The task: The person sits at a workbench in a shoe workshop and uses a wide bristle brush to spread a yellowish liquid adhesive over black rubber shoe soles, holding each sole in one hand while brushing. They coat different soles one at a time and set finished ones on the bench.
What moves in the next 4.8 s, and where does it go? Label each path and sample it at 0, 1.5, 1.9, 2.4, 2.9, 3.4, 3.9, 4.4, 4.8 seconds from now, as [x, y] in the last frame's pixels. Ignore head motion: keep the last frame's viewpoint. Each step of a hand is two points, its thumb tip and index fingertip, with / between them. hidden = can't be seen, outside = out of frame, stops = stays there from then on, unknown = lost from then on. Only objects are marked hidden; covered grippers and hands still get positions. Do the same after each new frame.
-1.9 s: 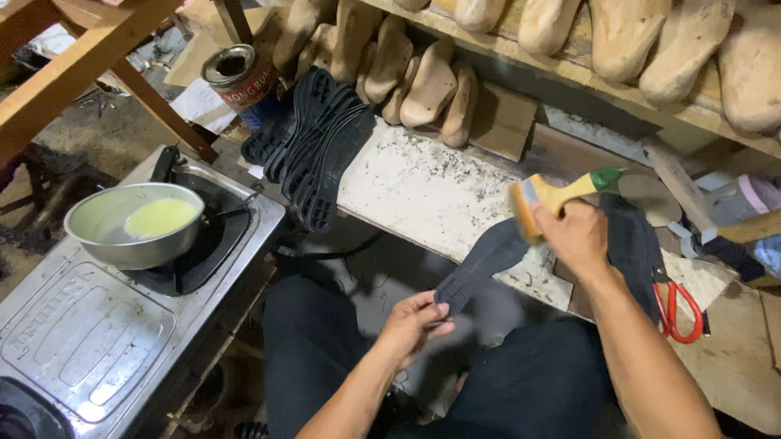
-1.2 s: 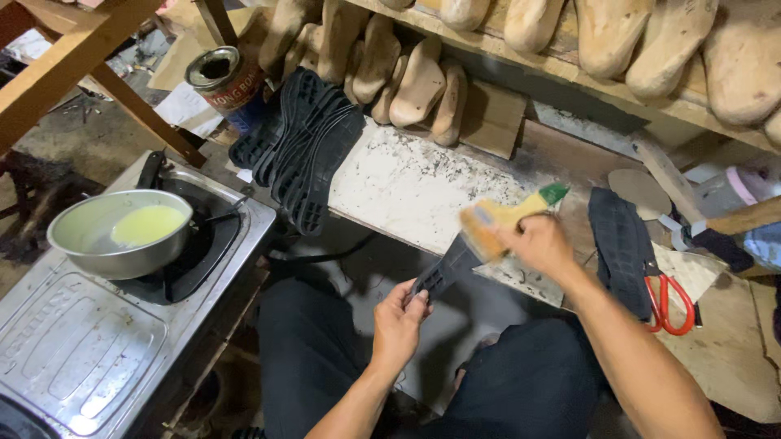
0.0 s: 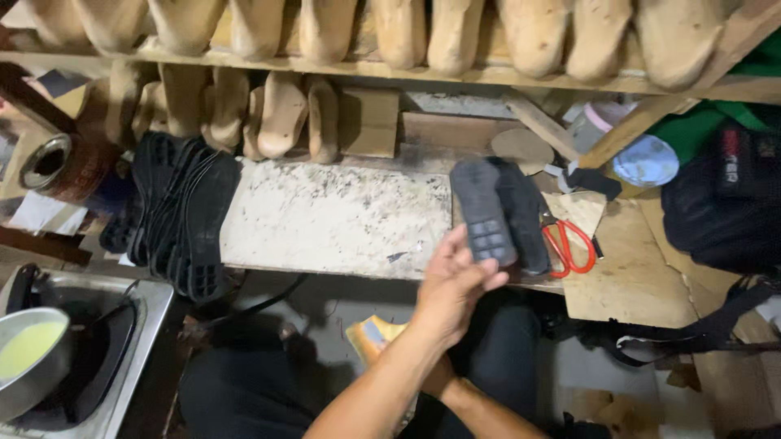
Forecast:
wide brush with yellow, green-tipped handle: [381, 338] [399, 330] [396, 254] [371, 182] [367, 283] [385, 284] [367, 329] [367, 301] [375, 204]
black rubber shoe sole: [482, 212] [506, 204] stops
black rubber shoe sole: [203, 224] [267, 232] [353, 265] [346, 256] [354, 248] [360, 251] [361, 251] [357, 244] [350, 256]
left hand: [488, 268]/[470, 228] [263, 279]/[247, 262] [329, 323]/[332, 304] [309, 320]/[319, 297] [319, 311]/[325, 286] [327, 315]/[334, 294] [315, 309]/[337, 291] [284, 309]/[327, 286] [322, 299]/[321, 277]
right hand: [384, 345]/[389, 336] [389, 343]/[391, 332] [385, 269]/[388, 260] [359, 195]/[377, 192] [358, 291]/[372, 293] [368, 310]/[373, 301] [358, 340]/[356, 319] [360, 319]/[358, 300] [367, 215]/[386, 220]

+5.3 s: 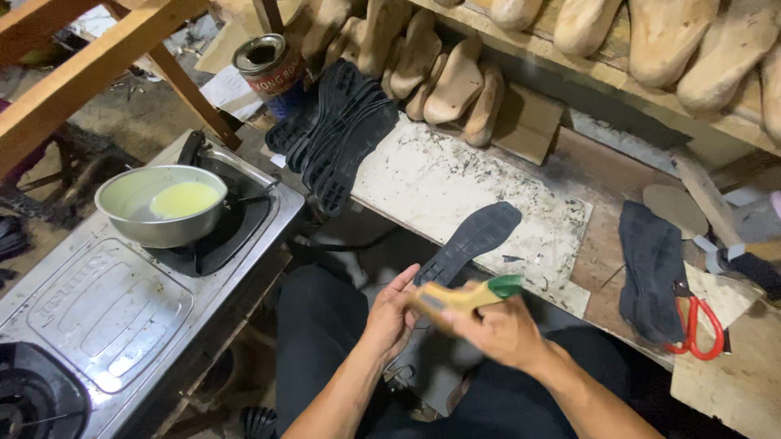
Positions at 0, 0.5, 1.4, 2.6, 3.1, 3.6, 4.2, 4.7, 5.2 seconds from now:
wide brush with yellow, green-tipped handle: [461, 300] [488, 249] [514, 214] [463, 278] [507, 337] [488, 245] [465, 269] [560, 171] [486, 234]
black rubber shoe sole: [465, 246] [476, 234] [459, 254] [488, 235] [486, 237] [479, 229] [482, 238] [476, 245] [473, 232]
left hand: [417, 293]/[419, 266] [413, 281]/[419, 262] [424, 286]/[428, 265] [437, 274]/[443, 255] [448, 251]/[453, 238] [429, 279]/[432, 266] stops
right hand: [448, 322]/[447, 309] [473, 256]/[475, 255] [501, 223]/[520, 232] [472, 284]/[479, 270] [493, 347]/[493, 347] [481, 257]/[493, 254] [469, 276]/[479, 269] [543, 174]/[545, 188] [475, 244]/[487, 243]

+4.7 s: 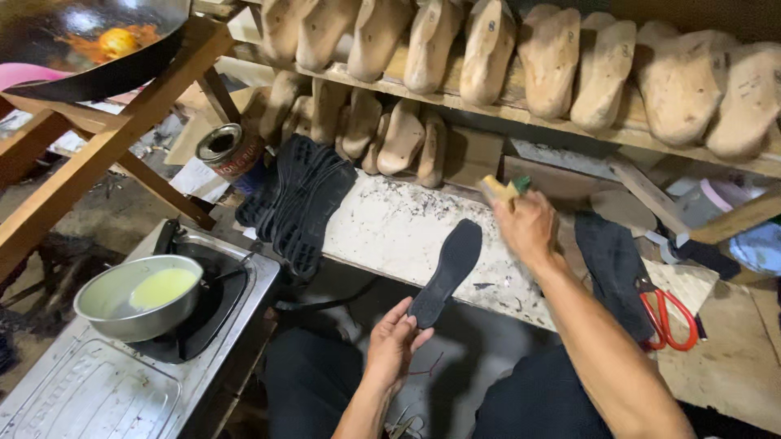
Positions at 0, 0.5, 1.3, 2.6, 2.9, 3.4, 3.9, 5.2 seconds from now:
wide brush with yellow, green-tipped handle: [503, 191] [449, 261] [498, 252] [470, 299] [458, 308] [443, 389] [445, 383] [467, 345]
black rubber shoe sole: [447, 273] [442, 262] [448, 268] [420, 271] [424, 269] [445, 284] [618, 276] [607, 267]
black rubber shoe sole: [317, 219] [317, 219] [317, 219] [317, 219] [317, 219] [317, 219] [317, 219] [352, 235]
left hand: [412, 319]/[412, 299] [413, 314]/[412, 298] [435, 326]/[436, 292] [407, 330]/[407, 301] [403, 328]/[404, 304] [419, 320]/[418, 282] [609, 324]/[597, 291] [344, 266]/[331, 251]
right hand: [488, 198]/[494, 209] [440, 272]/[453, 269] [495, 259]/[504, 254] [451, 321]/[460, 320] [443, 341]/[447, 332] [430, 402]/[439, 401] [436, 403]/[446, 396] [457, 347]/[444, 334]

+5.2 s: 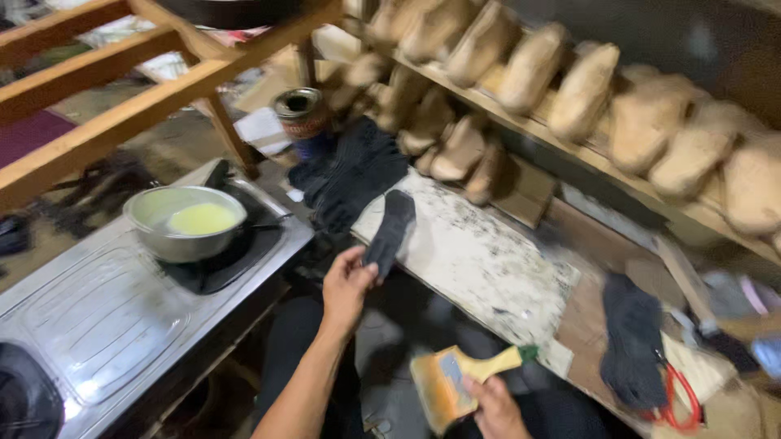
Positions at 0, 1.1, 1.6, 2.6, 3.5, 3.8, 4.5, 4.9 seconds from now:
wide brush with yellow, green-tipped handle: [469, 374] [519, 253] [457, 368] [469, 368] [533, 237] [450, 316] [497, 287] [564, 264]
black rubber shoe sole: [389, 235] [453, 306] [463, 300] [465, 294] [460, 291] [464, 294] [458, 313] [480, 302]
left hand: [374, 263]/[364, 244] [411, 349]/[412, 324] [419, 347]/[422, 324] [418, 326]/[425, 311] [425, 322]/[428, 304] [415, 321]/[425, 307] [420, 329]/[426, 311] [426, 340]/[436, 318]
right hand: [459, 373]/[448, 356] [501, 255]/[514, 266] [452, 365]/[463, 370] [454, 376]/[461, 367] [516, 239]/[523, 237] [463, 320]/[465, 308] [484, 291]/[489, 288] [546, 263]/[556, 268]

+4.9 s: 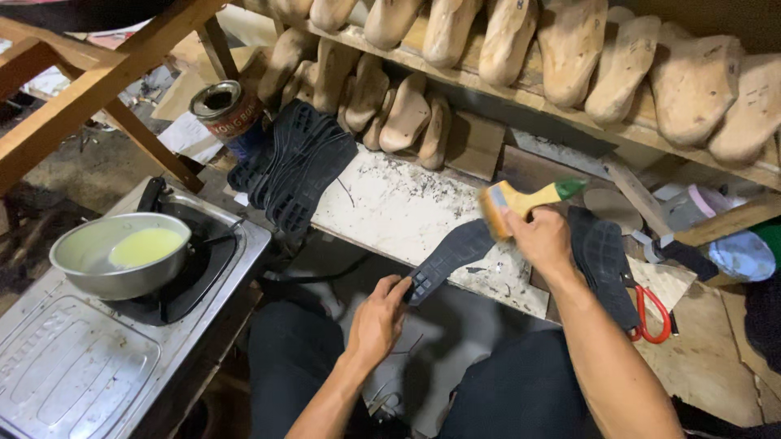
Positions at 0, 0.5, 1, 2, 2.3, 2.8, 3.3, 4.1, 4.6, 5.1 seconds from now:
wide brush with yellow, green-tipped handle: [521, 204] [477, 172] [473, 166] [455, 203] [421, 272] [411, 283] [505, 172] [452, 342] [442, 410] [449, 368]
black rubber shoe sole: [448, 259] [414, 267] [404, 257] [419, 254] [429, 240] [426, 244] [438, 262] [443, 280] [546, 289] [606, 285]
left hand: [403, 307]/[409, 284] [361, 297]/[374, 298] [357, 298]/[366, 291] [385, 297]/[391, 285] [390, 296]/[396, 281] [386, 301]/[396, 285] [399, 307]/[401, 290] [405, 327]/[406, 300] [527, 319]/[518, 273] [610, 357]/[598, 306]
right hand: [503, 206]/[514, 210] [467, 176]/[478, 176] [459, 170]/[463, 157] [455, 212]/[460, 203] [426, 284]/[420, 271] [408, 297]/[406, 285] [487, 180]/[496, 174] [452, 358]/[451, 350] [444, 392]/[449, 390] [443, 387]/[449, 382]

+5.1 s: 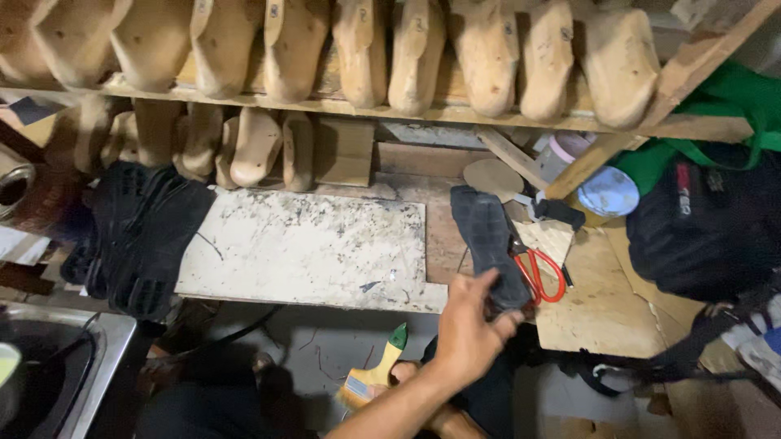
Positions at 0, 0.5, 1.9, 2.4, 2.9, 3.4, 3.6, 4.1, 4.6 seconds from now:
wide brush with yellow, green-tipped handle: [377, 374] [375, 369] [416, 259] [376, 178] [393, 268] [349, 352] [344, 291] [335, 321] [344, 287]
black rubber shoe sole: [489, 246] [493, 228] stops
black rubber shoe sole: [167, 248] [167, 248] [321, 279] [339, 276] [339, 280] [344, 271] [349, 254] [352, 264] [346, 263]
left hand: [508, 316]/[487, 270] [535, 292]/[532, 244] [300, 328]/[305, 317] [310, 334]/[316, 314] [322, 333]/[325, 312] [321, 333]/[321, 307] [327, 329]/[329, 311] [326, 329]/[325, 313] [319, 323]/[318, 309]
right hand: [374, 397]/[382, 388] [373, 392]/[383, 381] [405, 267]/[403, 250] [363, 187]/[375, 183] [369, 295]/[383, 297] [337, 359]/[339, 345] [343, 304]/[353, 292] [340, 327]/[345, 316] [340, 300]/[353, 293]

